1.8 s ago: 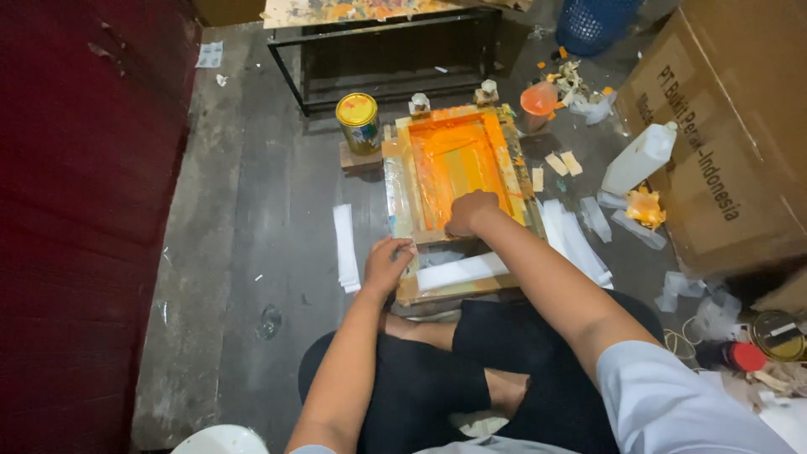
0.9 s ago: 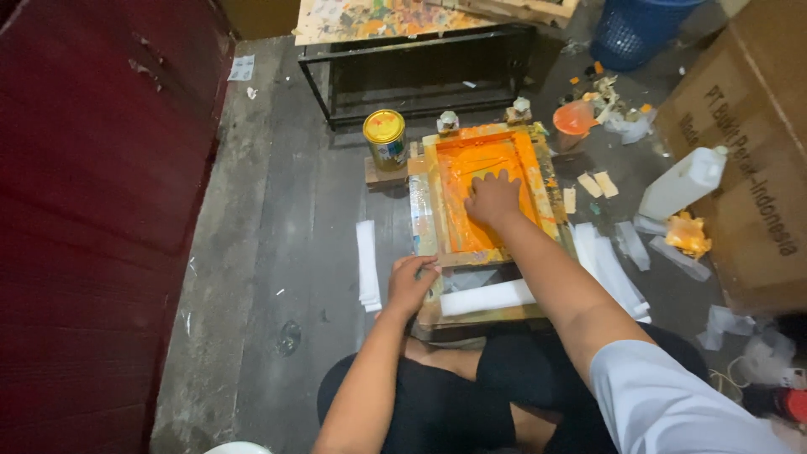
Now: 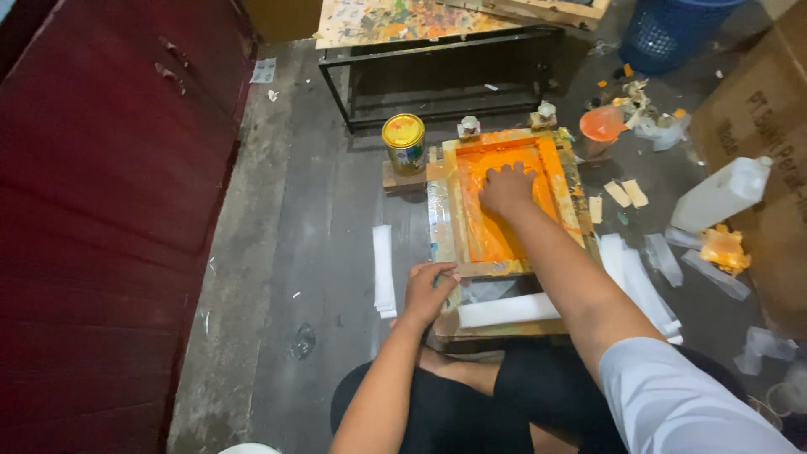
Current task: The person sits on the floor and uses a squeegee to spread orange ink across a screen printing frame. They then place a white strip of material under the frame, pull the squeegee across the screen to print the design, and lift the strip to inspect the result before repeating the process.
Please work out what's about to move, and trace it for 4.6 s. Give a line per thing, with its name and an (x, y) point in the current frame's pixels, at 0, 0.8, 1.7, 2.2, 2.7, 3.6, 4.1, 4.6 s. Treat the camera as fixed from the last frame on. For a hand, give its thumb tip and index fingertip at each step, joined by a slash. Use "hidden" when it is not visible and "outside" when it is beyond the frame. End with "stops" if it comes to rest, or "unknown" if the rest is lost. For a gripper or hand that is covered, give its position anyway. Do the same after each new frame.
wooden squeegee: (507, 180) (516, 264) (515, 217) (516, 219) (513, 206) (510, 203) (521, 268) (513, 191)
right hand: (482, 186)/(490, 178) (483, 262)/(499, 254) (479, 231)/(498, 219) (493, 223)/(503, 224) (481, 221)/(497, 203) (479, 215)/(494, 198) (486, 270)/(505, 262) (489, 200)/(498, 199)

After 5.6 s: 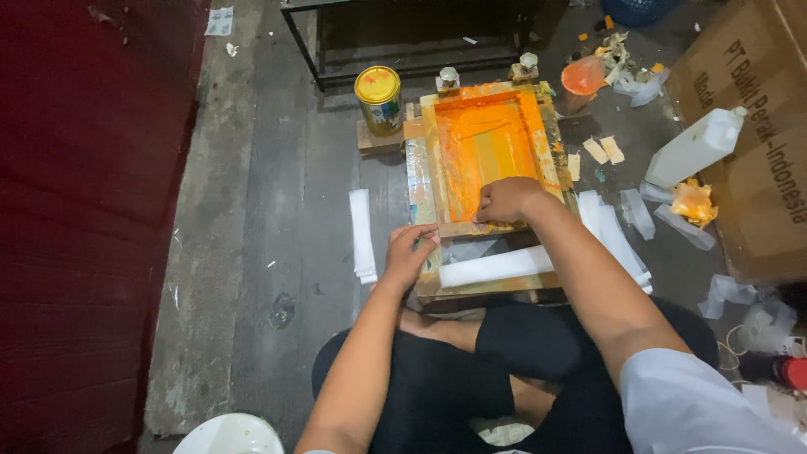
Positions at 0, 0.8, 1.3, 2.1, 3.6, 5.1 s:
wooden squeegee: (503, 212) (570, 198) (561, 201) (587, 159) (587, 140) (567, 189)
wooden screen printing frame with orange ink: (488, 159) (498, 154) (496, 153) (507, 134) (505, 125) (502, 149)
translucent white strip: hidden hidden hidden (507, 208) (509, 199) (542, 215)
left hand: (438, 238)/(435, 229) (439, 243)/(438, 231) (440, 246)/(440, 235) (440, 247)/(441, 236) (487, 236)/(500, 223) (473, 261)/(477, 249)
right hand: (470, 220)/(488, 215) (569, 218)/(546, 188) (549, 224)/(530, 194) (565, 188)/(563, 169) (564, 172)/(567, 150) (551, 219)/(546, 178)

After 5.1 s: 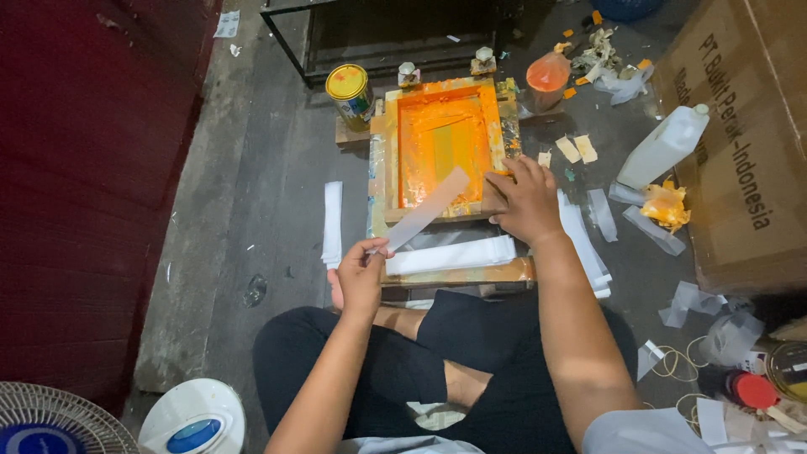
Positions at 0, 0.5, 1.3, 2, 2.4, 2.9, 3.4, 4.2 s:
left hand: (383, 253)/(388, 242) (391, 250)/(389, 238) (395, 247)/(381, 237) (395, 259)/(381, 249) (392, 263)/(377, 250) (382, 259)/(373, 247) (378, 252)/(375, 245) (378, 251)/(370, 240)
right hand: (494, 219)/(489, 178) (492, 222)/(483, 183) (396, 247)/(398, 249) (429, 211)/(428, 215) (455, 186)/(452, 191) (466, 184)/(464, 177) (475, 181)/(472, 175) (470, 188)/(471, 173)

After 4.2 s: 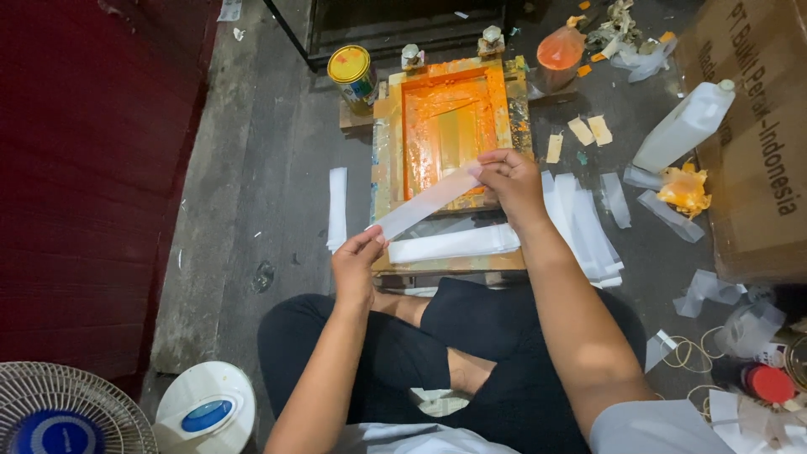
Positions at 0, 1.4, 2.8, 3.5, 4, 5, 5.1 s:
translucent white strip: (426, 202) (446, 175) (441, 195) (441, 195) (440, 197) (418, 217) (411, 221)
left hand: (383, 239)/(376, 227) (419, 235)/(407, 228) (396, 238)/(384, 234) (397, 238)/(384, 234) (397, 238)/(378, 229) (367, 267)/(367, 241) (356, 262)/(355, 239)
right hand: (478, 174)/(479, 157) (422, 217)/(424, 203) (498, 156)/(494, 150) (490, 162)/(496, 147) (488, 164)/(488, 157) (469, 188)/(477, 162) (465, 193)/(478, 160)

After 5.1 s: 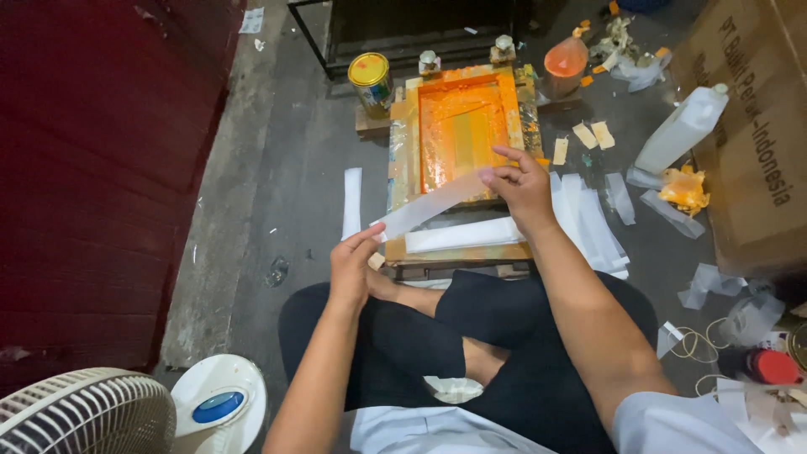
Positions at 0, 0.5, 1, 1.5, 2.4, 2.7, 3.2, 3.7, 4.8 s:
translucent white strip: (432, 204) (367, 177) (339, 184) (342, 202) (341, 204) (348, 210) (351, 210) (340, 208) (349, 209)
left hand: (381, 242)/(380, 221) (333, 212)/(324, 192) (338, 229)/(337, 223) (338, 234)/(337, 226) (360, 238)/(338, 219) (366, 241)/(342, 218) (364, 238)/(346, 214) (356, 226)/(332, 204) (405, 251)/(403, 234)
right hand: (483, 179)/(495, 149) (409, 142)/(406, 131) (343, 155)/(334, 149) (345, 165)/(341, 166) (326, 187)/(337, 166) (333, 190)/(342, 168) (336, 187)/(345, 169) (332, 170)/(332, 142) (495, 219)/(490, 208)

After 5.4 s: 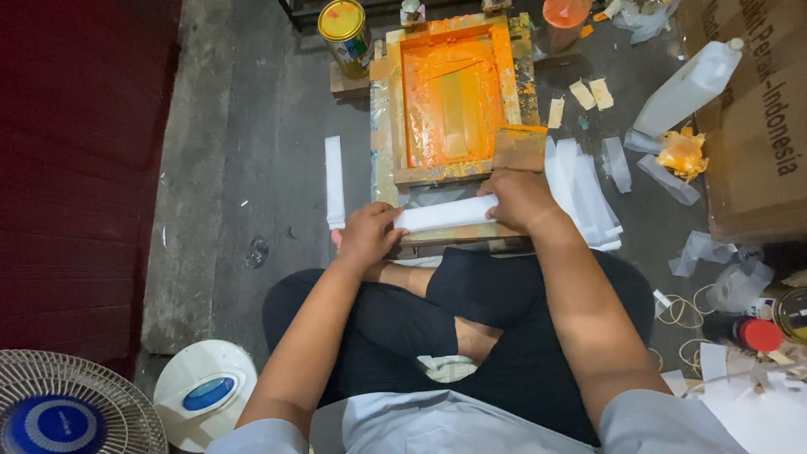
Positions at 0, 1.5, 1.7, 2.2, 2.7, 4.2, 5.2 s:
translucent white strip: (445, 213) (432, 187) (431, 188) (418, 181) (420, 140) (483, 148) (455, 173)
left hand: (402, 230)/(401, 212) (381, 194)/(379, 194) (378, 192)/(379, 191) (366, 150)/(372, 144) (384, 127)/(415, 107) (466, 209)/(474, 185) (434, 221)/(442, 205)
right hand: (489, 214)/(484, 198) (475, 175)/(475, 155) (473, 180)/(471, 159) (460, 197)/(454, 188) (454, 182)/(453, 174) (489, 138)/(492, 142) (495, 174)/(485, 134)

